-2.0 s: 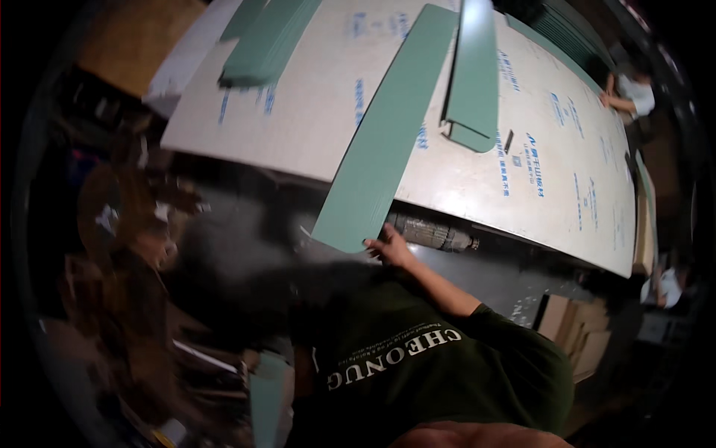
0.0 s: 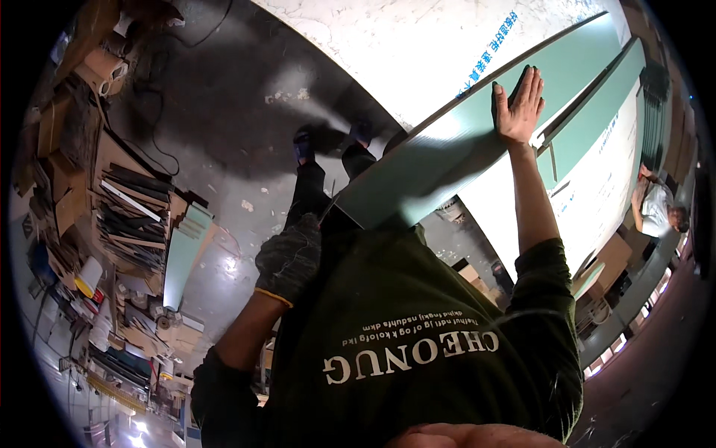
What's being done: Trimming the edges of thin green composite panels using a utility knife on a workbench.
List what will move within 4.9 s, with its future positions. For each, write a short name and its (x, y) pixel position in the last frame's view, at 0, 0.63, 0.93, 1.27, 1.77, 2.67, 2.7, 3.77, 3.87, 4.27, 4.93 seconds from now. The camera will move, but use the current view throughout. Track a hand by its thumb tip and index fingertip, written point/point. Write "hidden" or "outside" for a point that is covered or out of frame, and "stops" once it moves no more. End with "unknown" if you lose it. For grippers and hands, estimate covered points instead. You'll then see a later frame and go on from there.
long green panel with rounded corner: (481, 129) (498, 106) (515, 97) (509, 119) (444, 45) (427, 47) (427, 47) (428, 53) (426, 50) (428, 70) (438, 84)
red utility knife: (322, 217) (309, 166) (269, 174) (262, 237) (257, 187) (298, 216) (297, 213) (257, 189) (253, 184) (180, 158) (268, 198)
left hand: (313, 233)/(306, 233) (323, 183)/(321, 176) (296, 192)/(288, 180) (271, 229)/(260, 238) (286, 196)/(274, 182) (305, 223)/(289, 222) (303, 222)/(287, 223) (262, 198)/(244, 184) (259, 193)/(238, 176) (194, 173)/(188, 154) (271, 210)/(258, 189)
right hand: (495, 86)/(532, 69) (490, 81)/(529, 67) (454, 69)/(506, 76) (471, 104)/(514, 94) (399, 108)/(408, 91) (285, 162)/(274, 160) (285, 161)/(275, 159) (295, 166)/(285, 157) (295, 167)/(286, 157) (310, 191)/(303, 177) (346, 178)/(386, 167)

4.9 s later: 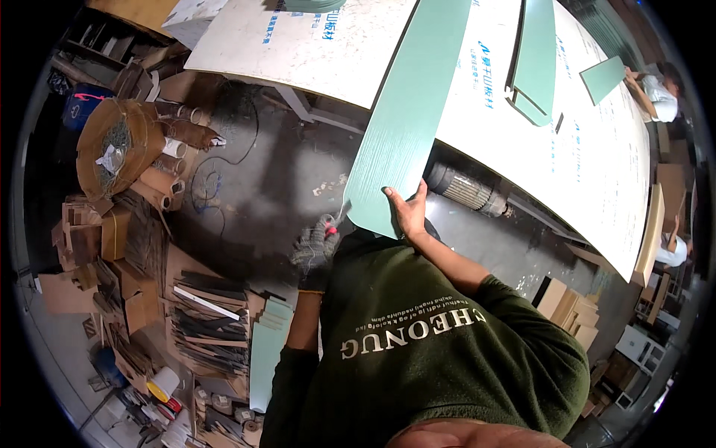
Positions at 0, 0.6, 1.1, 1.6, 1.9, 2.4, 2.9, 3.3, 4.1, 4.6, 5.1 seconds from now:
long green panel with rounded corner: (414, 95) (414, 101) (414, 99) (427, 100) (426, 96) (420, 77) (462, 79) (395, 13) (365, 93) (373, 96) (366, 95)
red utility knife: (332, 227) (328, 218) (330, 200) (347, 167) (367, 119) (383, 62) (399, 103) (353, 101) (402, 150) (359, 137) (315, 130)
long curled edge shaving: hidden (334, 196) (362, 168) (379, 145) (411, 106) (401, 94) (390, 82) (390, 82) (390, 82) (390, 82) (380, 84)
left hand: (337, 237)/(322, 222) (327, 226)/(316, 212) (325, 208)/(320, 188) (341, 172)/(338, 154) (360, 123)/(356, 108) (392, 73)/(384, 64) (411, 122)/(409, 118) (388, 114)/(380, 110) (422, 150)/(410, 155) (370, 149)/(352, 146) (321, 137)/(308, 133)
right hand: (388, 189)/(416, 176) (390, 193)/(419, 176) (390, 195)/(416, 177) (395, 191)/(421, 175) (390, 192)/(417, 176) (394, 194)/(414, 184) (430, 192)/(442, 185) (439, 176)/(449, 152) (481, 132)/(475, 112) (402, 146)/(409, 91) (402, 146)/(410, 92)

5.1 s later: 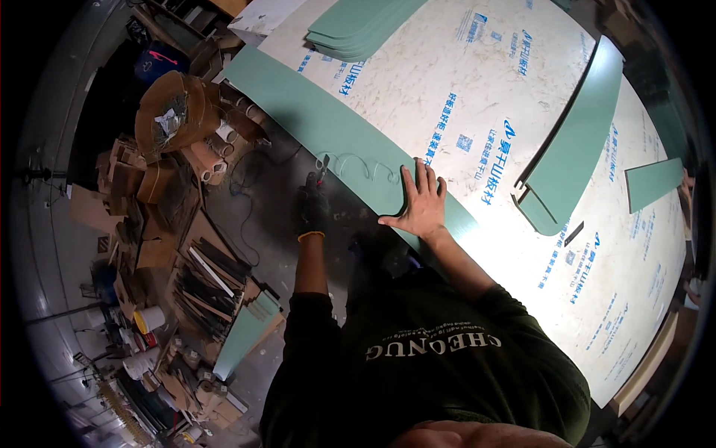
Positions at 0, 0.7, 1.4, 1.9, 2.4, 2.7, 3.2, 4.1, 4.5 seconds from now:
long green panel with rounded corner: (364, 162) (350, 148) (350, 138) (346, 136) (354, 144) (354, 145) (282, 86) (266, 78) (265, 74)
red utility knife: (320, 177) (290, 141) (268, 117) (250, 106) (236, 93) (234, 103) (232, 89) (222, 92) (222, 95)
long curled edge shaving: (356, 166) (320, 128) (302, 86) (289, 86) (276, 80) (241, 73) stops
left hand: (322, 186)/(314, 178) (290, 146)/(286, 147) (271, 119)/(267, 118) (253, 108)/(251, 107) (240, 93)/(238, 96) (234, 105)/(230, 102) (239, 92)/(240, 93) (220, 92)/(224, 93) (218, 99)/(218, 96)
right hand: (383, 220)/(410, 168) (388, 221)/(417, 170) (396, 227)/(425, 176) (412, 241)/(425, 182) (418, 249)/(431, 190) (417, 248)/(431, 188) (267, 67)/(278, 47) (272, 69)/(284, 51) (271, 71)/(286, 54)

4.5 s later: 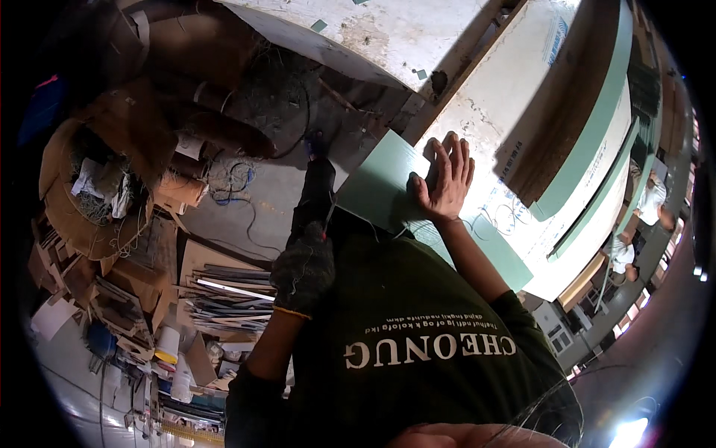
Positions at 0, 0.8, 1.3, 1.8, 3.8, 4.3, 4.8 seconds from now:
long green panel with rounded corner: (442, 218) (446, 227) (462, 236) (465, 238) (459, 220) stops
red utility knife: (326, 230) (311, 188) (358, 232) (343, 210) hidden hidden hidden
long curled edge shaving: (416, 228) (416, 228) (416, 228) (442, 221) hidden hidden hidden
left hand: (325, 243)/(311, 231) (314, 208)/(312, 198) (365, 239)/(353, 226) (353, 221)/(340, 207) (388, 214)/(393, 191) (368, 192)/(365, 185) (320, 185)/(313, 168)
right hand: (415, 175)/(437, 143) (414, 171)/(435, 138) (434, 194)/(452, 167) (438, 250)/(463, 221) (453, 223)/(486, 205) stops

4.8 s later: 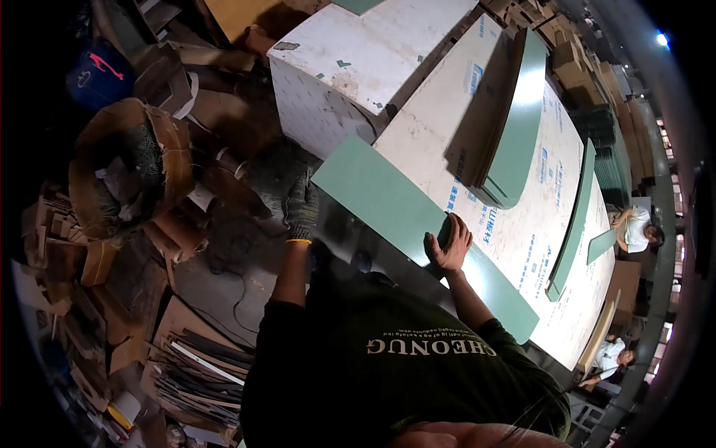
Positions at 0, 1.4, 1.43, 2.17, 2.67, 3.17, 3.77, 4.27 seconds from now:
long green panel with rounded corner: (431, 231) (439, 250) (442, 250) (454, 263) (451, 265) (469, 287) (473, 276) (481, 300)
left hand: (310, 184)/(307, 169) (383, 239)/(371, 237) (403, 250)/(390, 242) (410, 269)/(411, 261) (402, 264)/(397, 256) (423, 289)/(430, 291) (438, 284)/(428, 273) (472, 325)/(479, 314)
right hand: (431, 237)/(454, 215) (445, 248)/(457, 218) (447, 248)/(458, 217) (481, 274)/(489, 254) (478, 276)/(486, 254) (513, 303)/(521, 288) (527, 315)/(532, 302) (523, 314)/(527, 300)

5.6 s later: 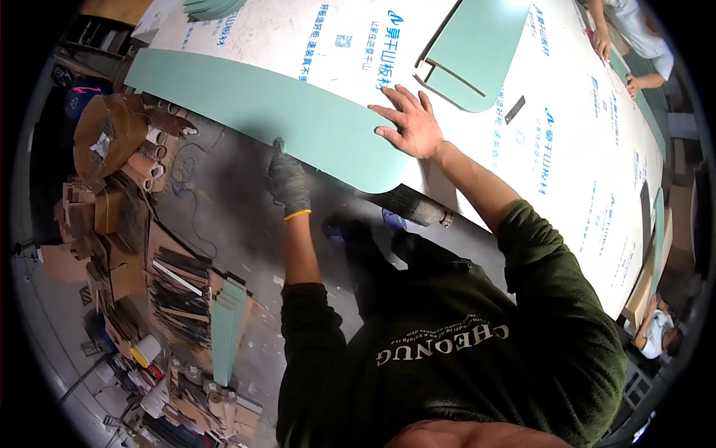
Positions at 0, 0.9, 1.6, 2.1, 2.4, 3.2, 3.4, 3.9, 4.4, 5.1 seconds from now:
long green panel with rounded corner: (268, 110) (270, 109) (234, 118) (198, 99) (200, 84) (185, 82) (178, 79) (177, 79) (184, 80) (174, 87)
red utility knife: hidden hidden (323, 240) (231, 213) hidden hidden hidden hidden hidden hidden
left hand: (289, 156)/(281, 144) (355, 203)/(348, 194) (296, 186)/(285, 164) (211, 168)/(208, 154) (202, 161)/(206, 148) (186, 203)/(182, 191) (178, 176)/(173, 160) (215, 180)/(215, 169) (181, 161)/(180, 147) (194, 170)/(180, 161)
right hand: (381, 130)/(376, 107) (379, 127)/(377, 104) (343, 147)/(362, 136) (254, 151)/(270, 140) (256, 144)/(278, 135) (229, 128)/(232, 136) (219, 116)/(223, 119) (213, 117)/(220, 120) (218, 115)/(228, 115) (202, 120)/(214, 119)

